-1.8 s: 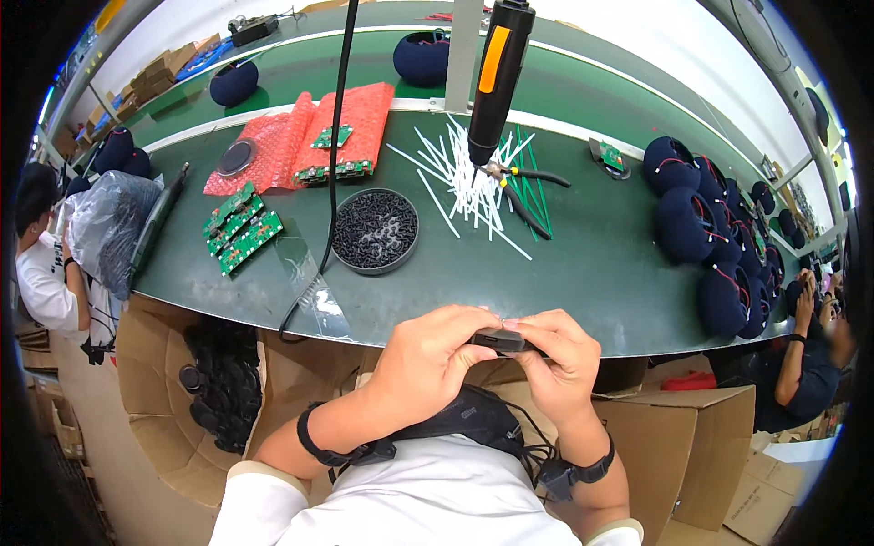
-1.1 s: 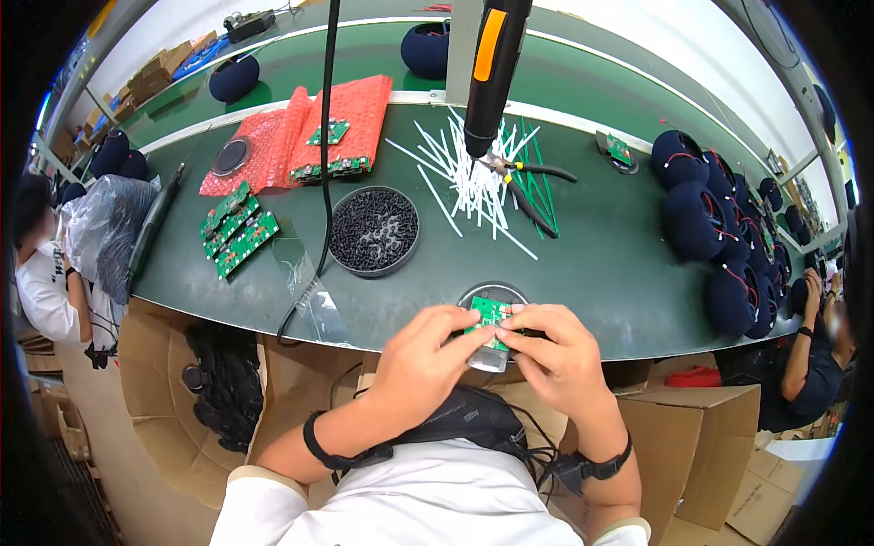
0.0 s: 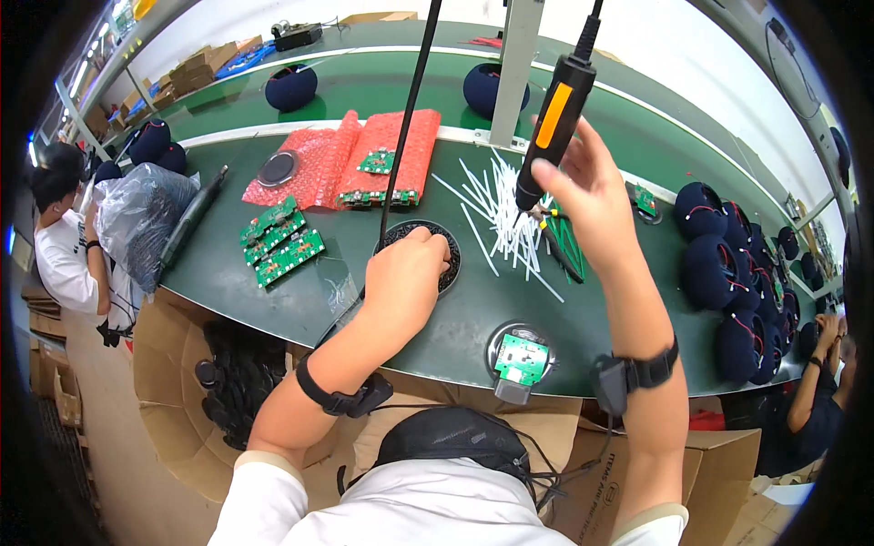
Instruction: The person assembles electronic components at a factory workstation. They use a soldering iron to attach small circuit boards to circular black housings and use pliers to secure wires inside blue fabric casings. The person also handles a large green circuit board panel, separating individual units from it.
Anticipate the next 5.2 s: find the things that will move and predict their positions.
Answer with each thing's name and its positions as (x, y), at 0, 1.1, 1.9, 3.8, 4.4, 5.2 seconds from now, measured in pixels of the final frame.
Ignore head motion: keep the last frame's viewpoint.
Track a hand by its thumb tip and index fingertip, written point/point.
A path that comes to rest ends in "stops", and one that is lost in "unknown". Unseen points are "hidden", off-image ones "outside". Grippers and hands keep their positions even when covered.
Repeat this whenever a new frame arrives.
round black housing with green circuit board: (520, 359) (521, 359) (522, 363) (510, 358) (538, 365) (569, 371)
black and orange electric screwdriver: (552, 130) (643, 269) (629, 274) (593, 242) (479, 97) (479, 97)
left hand: (441, 267)/(436, 260) (497, 344)/(504, 331) (512, 356)/(519, 330) (498, 358)/(506, 329) (529, 405)/(564, 338) (544, 410)/(571, 357)
right hand: (534, 174)/(560, 120) (588, 247)/(598, 239) (562, 256)/(581, 242) (537, 240)/(558, 217) (561, 360)/(579, 328) (592, 381)/(608, 346)

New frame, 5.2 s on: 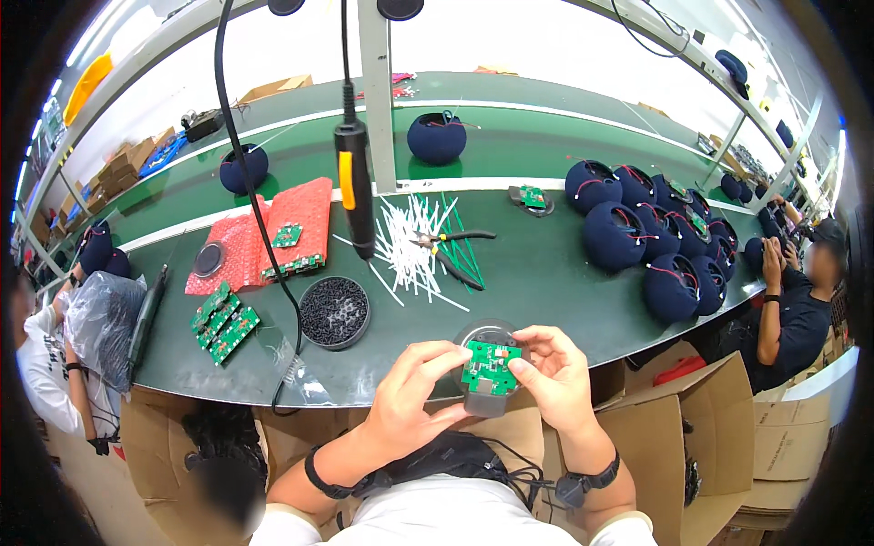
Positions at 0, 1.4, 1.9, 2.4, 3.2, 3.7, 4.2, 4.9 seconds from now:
round black housing with green circuit board: (489, 366) (525, 198) (529, 200) stops
black and yellow cutting pliers: (445, 247) (445, 247) (445, 247) (445, 247) (444, 247) (455, 244) (585, 264) (485, 360)
round blue fabric casing: (437, 138) (437, 138) (457, 134) (511, 316) (396, 359) (405, 375) (418, 369) (410, 369)
left hand: (473, 405)/(468, 351) (240, 353)/(230, 340) (235, 346)/(226, 345) (313, 394)/(301, 377) (432, 392)/(451, 345) (449, 356)/(444, 350) (456, 330)/(457, 322) (459, 323)/(463, 319)
right hand: (509, 367)/(515, 334) (525, 212)/(531, 195) (467, 156)/(467, 133) (528, 343)/(542, 318) (454, 265)/(465, 247) (457, 262)/(473, 249) (567, 275)/(568, 265) (481, 374)/(477, 346)

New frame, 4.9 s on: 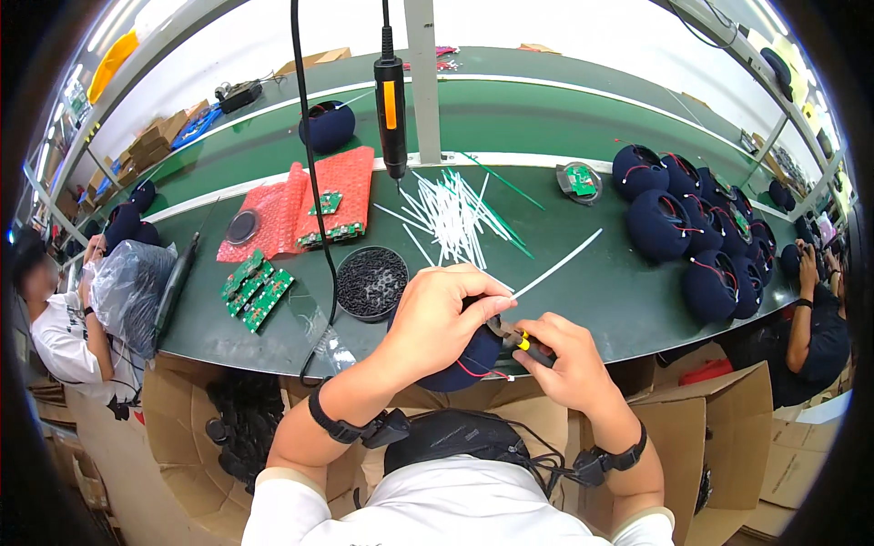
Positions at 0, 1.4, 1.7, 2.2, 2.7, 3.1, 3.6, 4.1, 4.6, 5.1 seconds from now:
black and yellow cutting pliers: (524, 343) (555, 283) (555, 283) (555, 283) (556, 290) (589, 293) (627, 360) (543, 368) stops
round blue fabric casing: (449, 347) (571, 149) (524, 119) (552, 119) stops
round blue fabric casing: (326, 126) (326, 126) (326, 126) (349, 122) (313, 121) (295, 318) (485, 331) (479, 331) (473, 328) (470, 328)
left hand: (503, 301)/(507, 298) (430, 322)/(429, 306) (428, 359)/(427, 352) (339, 137)/(336, 109) (317, 142)/(303, 112) (297, 404)/(259, 348) (466, 394)/(511, 320) (509, 361)/(566, 291) (511, 358)/(563, 291) (514, 356)/(568, 293)
right hand: (519, 356)/(518, 327) (575, 193)/(609, 159) (521, 135)/(543, 110) (536, 289)/(549, 234) (557, 313)/(574, 285) (579, 309)/(600, 291) (602, 365)/(609, 354) (530, 380)/(541, 357) (533, 376)/(541, 351) (530, 373)/(537, 347)

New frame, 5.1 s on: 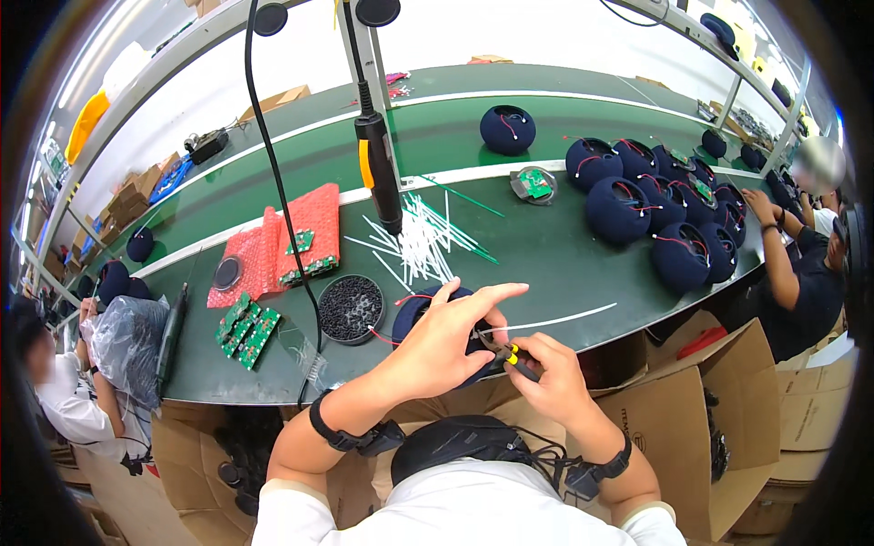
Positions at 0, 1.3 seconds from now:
black and yellow cutting pliers: (513, 358) (547, 250)
round blue fabric casing: (441, 334) (485, 322)
left hand: (488, 354)/(526, 288) (381, 328)/(376, 311)
right hand: (511, 369)/(513, 345) (521, 378)/(536, 327)

